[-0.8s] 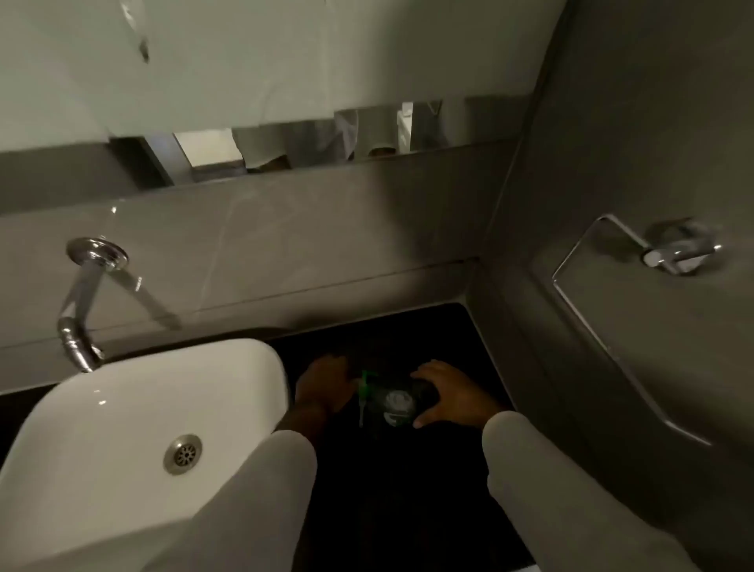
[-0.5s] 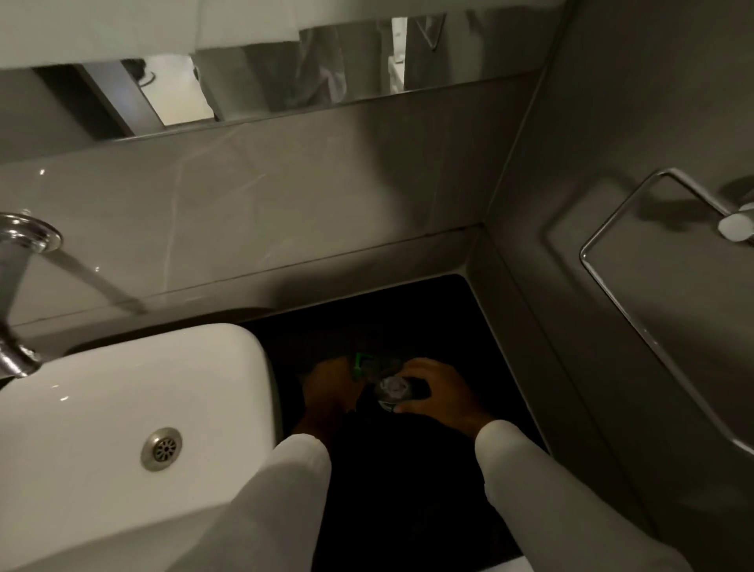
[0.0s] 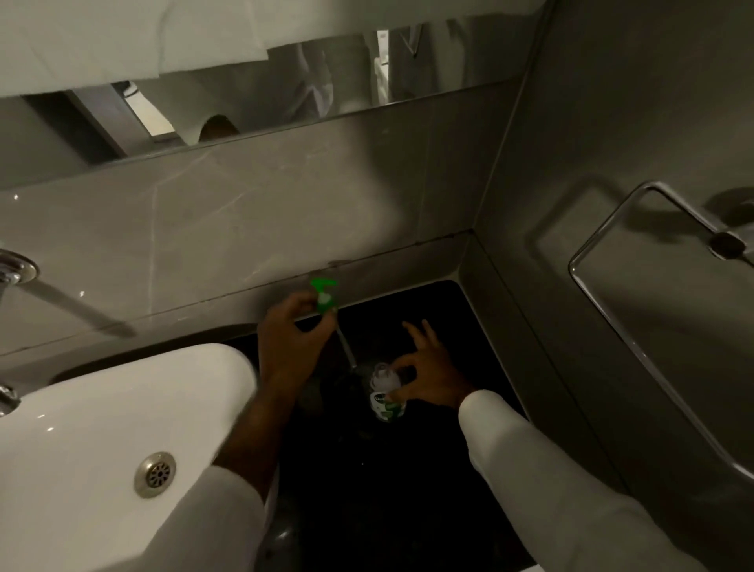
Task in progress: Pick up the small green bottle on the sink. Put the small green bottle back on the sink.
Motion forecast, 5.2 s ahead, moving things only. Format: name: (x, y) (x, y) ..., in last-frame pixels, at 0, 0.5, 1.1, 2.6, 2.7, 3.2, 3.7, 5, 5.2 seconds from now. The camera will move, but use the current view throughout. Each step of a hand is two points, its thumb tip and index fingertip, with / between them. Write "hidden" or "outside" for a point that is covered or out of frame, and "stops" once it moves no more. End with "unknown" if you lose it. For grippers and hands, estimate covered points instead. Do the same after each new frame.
green pump cap with tube: (324, 297) (353, 307) (381, 357) (386, 368) (382, 368) (385, 364) (387, 366) (387, 379) (382, 379)
left hand: (334, 313)/(326, 298) (360, 325)/(350, 304) (379, 373)/(387, 356) (391, 383)/(376, 341) (393, 382)/(373, 346) (382, 385)/(372, 348) (389, 379)/(378, 363) (389, 384)/(387, 372) (381, 390)/(386, 360)

